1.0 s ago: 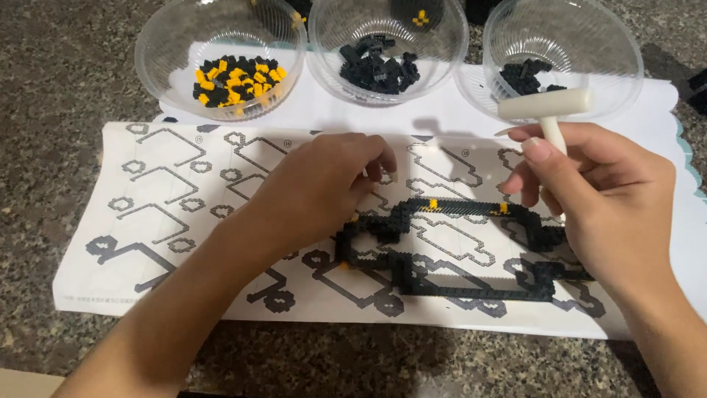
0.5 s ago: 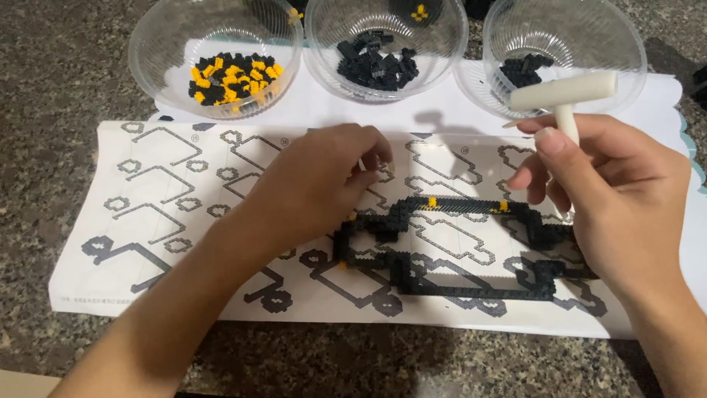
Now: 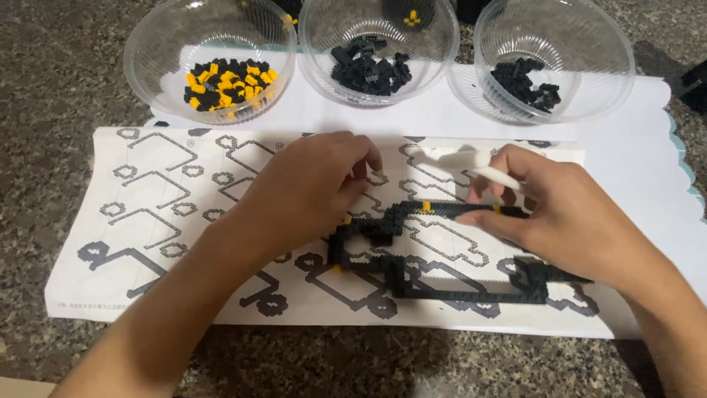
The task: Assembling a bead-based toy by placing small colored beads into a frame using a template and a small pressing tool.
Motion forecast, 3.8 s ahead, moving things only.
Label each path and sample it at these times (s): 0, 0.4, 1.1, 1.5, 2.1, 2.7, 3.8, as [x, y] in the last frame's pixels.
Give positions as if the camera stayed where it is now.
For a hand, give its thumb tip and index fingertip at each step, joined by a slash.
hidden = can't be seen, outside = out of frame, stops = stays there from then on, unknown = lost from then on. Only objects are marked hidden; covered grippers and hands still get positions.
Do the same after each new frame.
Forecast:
white hammer-shaped pressing tool: [494, 175] [481, 171] [485, 166] [488, 163] [476, 144] [555, 79] outside
left hand: [364, 184]/[372, 175] [356, 184]/[378, 180] [351, 179]/[379, 173] [352, 180]/[379, 172] [363, 189]/[376, 180] [373, 174]/[378, 165] [537, 58]/[548, 69]
right hand: [465, 224]/[501, 208] [465, 226]/[489, 217] [467, 224]/[474, 211] [467, 223]/[474, 209] [489, 169]/[480, 181] [560, 105]/[536, 134] [621, 87]/[676, 87]

